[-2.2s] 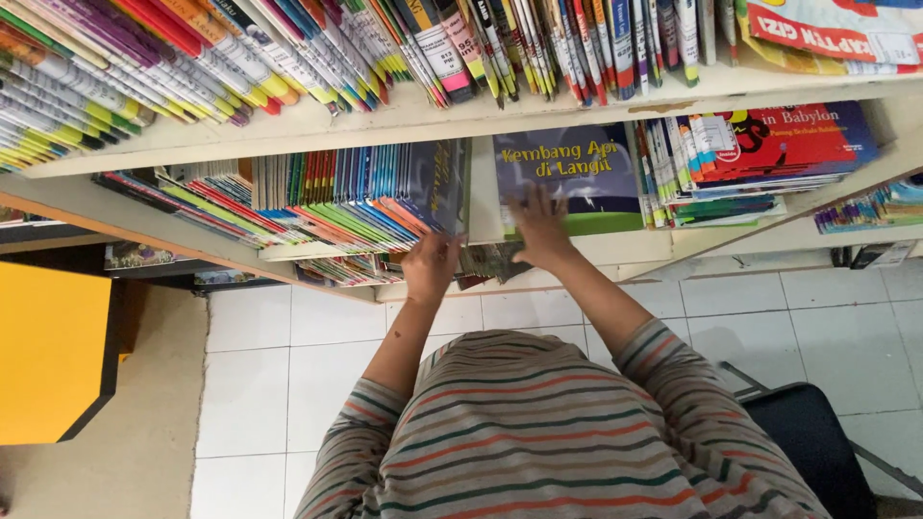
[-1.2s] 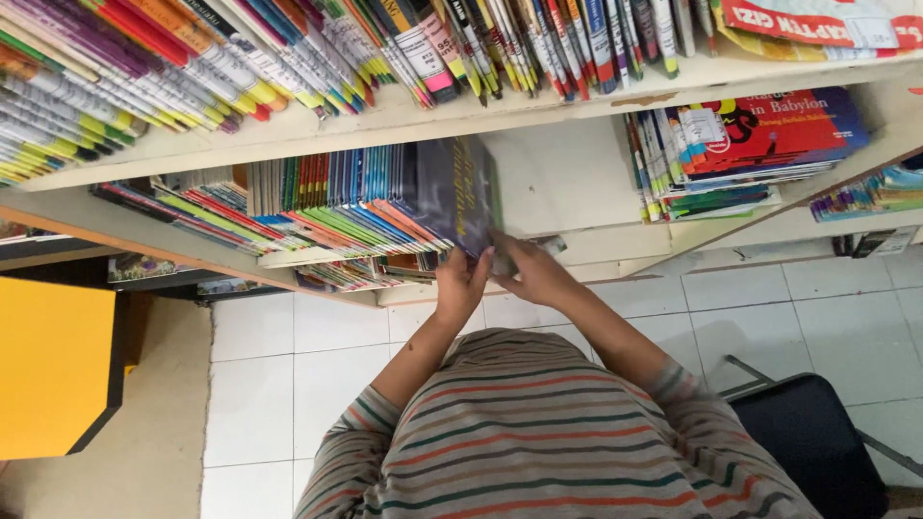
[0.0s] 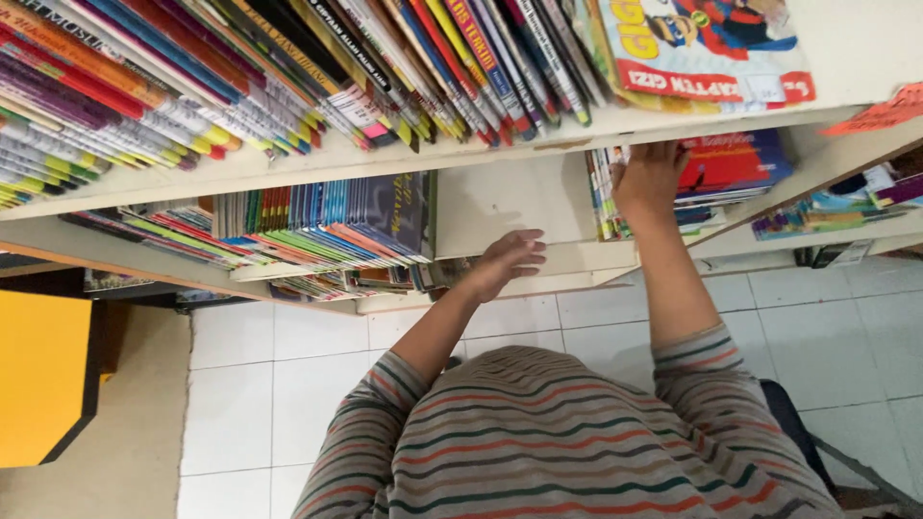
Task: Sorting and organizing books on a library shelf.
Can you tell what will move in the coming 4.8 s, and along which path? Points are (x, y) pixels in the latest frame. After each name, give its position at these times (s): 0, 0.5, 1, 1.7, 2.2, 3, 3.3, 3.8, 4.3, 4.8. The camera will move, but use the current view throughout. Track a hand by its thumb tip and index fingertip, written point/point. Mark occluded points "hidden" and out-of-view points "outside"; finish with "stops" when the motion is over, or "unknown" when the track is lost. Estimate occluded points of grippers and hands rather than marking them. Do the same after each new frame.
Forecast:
red Statues in Babylon book: (714, 161) (592, 190) (438, 214) (406, 212) (405, 213) hidden hidden hidden hidden hidden
red Statues in Babylon book: hidden (712, 162) (712, 162) (712, 162) (697, 171) (425, 217) (414, 216) (412, 215) (412, 215) hidden
red Statues in Babylon book: hidden hidden hidden hidden hidden (695, 169) (695, 169) (695, 169) (606, 199) (426, 214)
left hand: (533, 241)/(539, 232) (509, 185)/(521, 194) (435, 253)/(431, 261) (426, 249)/(413, 253) (505, 263)/(503, 249) (436, 248)/(430, 263) (424, 256)/(404, 267) (470, 264)/(466, 265) (491, 243)/(503, 236) (446, 249)/(431, 264)
right hand: (618, 171)/(635, 134) (553, 250)/(545, 218) (444, 273)/(448, 232) (472, 225)/(460, 204) (607, 185)/(615, 162) (438, 287)/(445, 232) (423, 272)/(435, 220) (571, 186)/(577, 144) (562, 234)/(553, 204) (441, 287)/(447, 238)

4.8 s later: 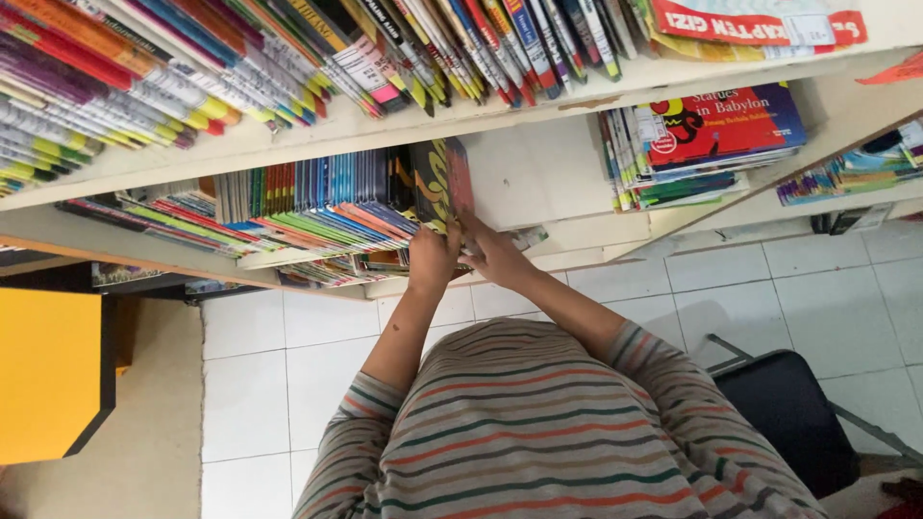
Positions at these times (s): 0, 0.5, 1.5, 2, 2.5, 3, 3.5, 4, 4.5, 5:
red Statues in Babylon book: (441, 185) (430, 184) (422, 181) hidden hidden hidden hidden hidden hidden hidden
red Statues in Babylon book: (717, 125) (717, 125) (556, 175) (444, 183) (441, 185) (432, 180) (432, 180) hidden hidden hidden
red Statues in Babylon book: hidden hidden (720, 128) (720, 128) (720, 128) (687, 147) (480, 176) (447, 186) stops
dark blue Badai book: hidden hidden hidden hidden hidden (761, 125) (761, 125) (761, 125) (734, 131) (588, 167)
left hand: (460, 224)/(445, 240) (441, 226)/(424, 237) (482, 198)/(483, 184) (460, 227)/(436, 237) (461, 231)/(448, 236) (520, 232)/(521, 219) (469, 209)/(460, 225) (457, 230)/(430, 239) (519, 241)/(512, 218) (512, 184)/(515, 204)
right hand: (456, 262)/(462, 212) (439, 248)/(442, 190) (526, 236)/(508, 212) (456, 245)/(459, 201) (509, 188)/(498, 149) (612, 167)/(618, 143) (486, 252)/(482, 211) (451, 246)/(459, 191) (628, 150)/(649, 112) (536, 238)/(526, 222)

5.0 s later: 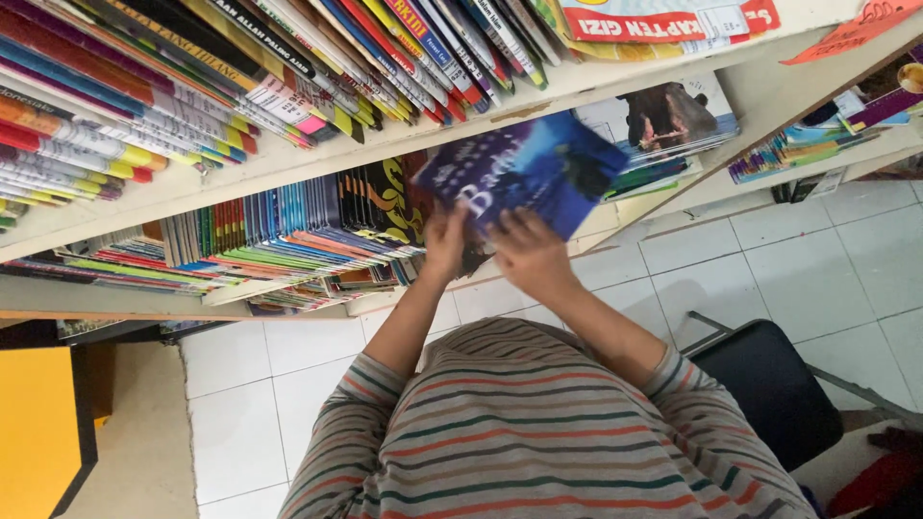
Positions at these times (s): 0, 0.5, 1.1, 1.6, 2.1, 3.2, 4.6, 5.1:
dark blue Badai book: (522, 176) (420, 195) (411, 198) (408, 200) hidden hidden hidden hidden
hippo cover book: (663, 118) (663, 118) (663, 118) (586, 157) (441, 192) (409, 200) hidden hidden
hippo cover book: hidden hidden hidden (669, 119) (669, 119) (650, 125) (421, 199) (406, 198)
hippo cover book: hidden hidden hidden hidden hidden hidden (660, 121) (632, 136)
left hand: (469, 192)/(476, 211) (442, 231)/(425, 247) (442, 243)/(430, 250) (488, 231)/(489, 215) (444, 227)/(428, 241) (488, 252)/(477, 229) (438, 239)/(425, 251) (490, 242)/(484, 228)
right hand: (501, 241)/(489, 227) (441, 250)/(436, 212) (533, 163)/(530, 132) (544, 212)/(535, 181) (456, 262)/(453, 228) (573, 151)/(587, 111) (451, 254)/(439, 202) (575, 166)/(584, 130)

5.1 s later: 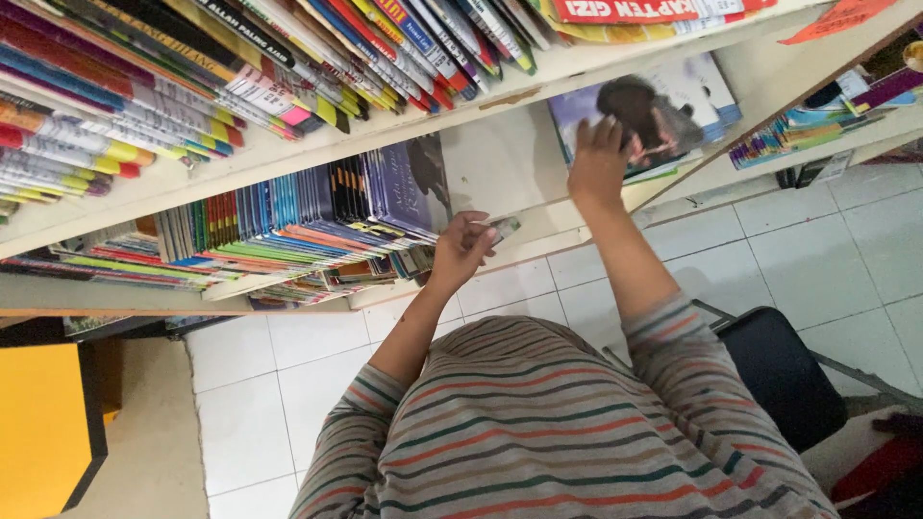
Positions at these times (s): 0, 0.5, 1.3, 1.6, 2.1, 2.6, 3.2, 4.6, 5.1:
hippo cover book: (635, 123) (499, 174) (425, 183) (426, 189) (426, 189) hidden hidden hidden hidden
hippo cover book: hidden (660, 104) (660, 104) (661, 108) (573, 160) (438, 194) (433, 186) (434, 182) hidden
dark blue Badai book: hidden hidden hidden hidden (658, 113) (658, 113) (658, 113) (550, 165) (459, 176)
left hand: (490, 232)/(484, 218) (458, 211)/(462, 212) (445, 227)/(428, 240) (477, 249)/(468, 251) (494, 219)/(494, 203) (448, 226)/(427, 236) (445, 233)/(427, 239) (489, 184)/(513, 191) (480, 221)/(464, 234)
right hand: (577, 155)/(586, 118) (489, 249)/(479, 215) (454, 243)/(443, 199) (573, 134)/(608, 96) (542, 226)/(535, 193) (465, 267)/(469, 212) (453, 238)/(445, 182) (548, 231)/(538, 214) (482, 242)/(481, 198)

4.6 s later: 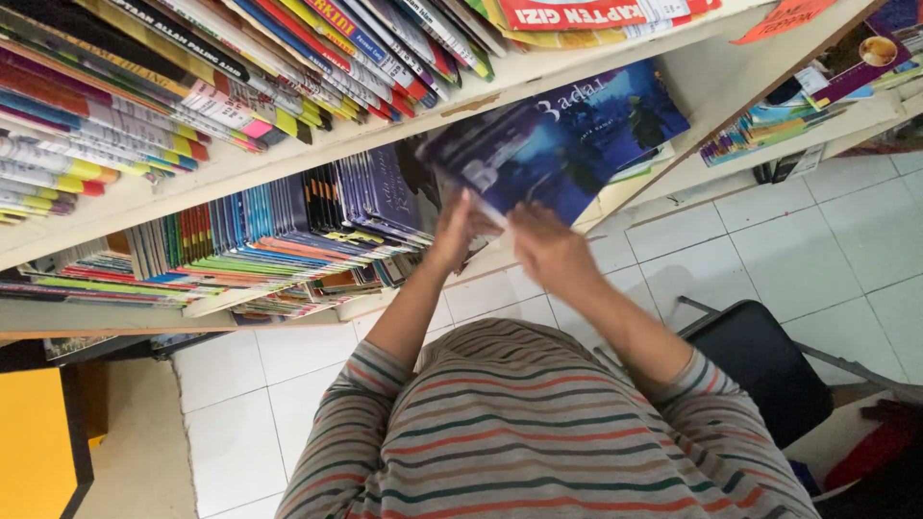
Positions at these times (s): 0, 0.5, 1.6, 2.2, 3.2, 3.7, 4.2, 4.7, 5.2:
dark blue Badai book: (516, 166) (429, 180) (418, 185) hidden hidden hidden hidden hidden hidden
dark blue Badai book: (617, 115) (617, 115) (584, 138) (441, 180) (419, 185) (419, 185) hidden hidden hidden
leopard cover book: hidden hidden (627, 103) (627, 103) (612, 111) (561, 148) (462, 175) (428, 183) (427, 173)
left hand: (459, 187)/(484, 193) (455, 224)/(439, 238) (491, 230)/(491, 221) (443, 208)/(447, 237) (463, 239)/(452, 243) (484, 208)/(495, 206) (456, 221)/(453, 237) (456, 237)/(428, 245) (440, 215)/(418, 216)
right hand: (521, 231)/(510, 215) (457, 245)/(454, 201) (537, 187)/(535, 152) (466, 238)/(460, 204) (547, 149)/(561, 115) (541, 201)/(530, 172) (481, 251)/(476, 212) (444, 247)/(450, 201) (440, 215)/(457, 167)

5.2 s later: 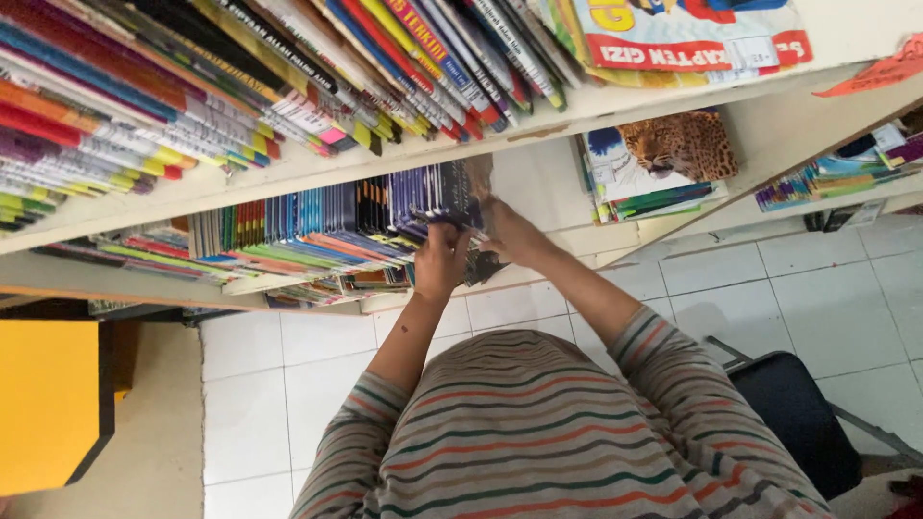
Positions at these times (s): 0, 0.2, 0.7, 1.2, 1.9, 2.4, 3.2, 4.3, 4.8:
leopard cover book: (660, 151) (660, 151) (619, 181) (519, 189) (484, 196) (473, 192) stops
green-blue fire truck book: hidden hidden (675, 157) (675, 157) (675, 157) (651, 168) (529, 206) (621, 188) (647, 162)
left hand: (473, 234)/(452, 233) (485, 251)/(462, 248) (530, 237)/(532, 230) (496, 224)/(493, 239) (492, 239)/(478, 244) (540, 256)/(536, 246) (520, 243)/(506, 252) (563, 222)/(575, 221) (505, 256)/(507, 243)
right hand: (473, 234)/(495, 189) (539, 189)/(549, 144) (560, 233)/(565, 198) (508, 261)/(507, 225) (489, 250)/(492, 199) (598, 184)/(602, 165) (518, 258)/(518, 221) (577, 236)/(579, 205) (593, 172)/(597, 148)

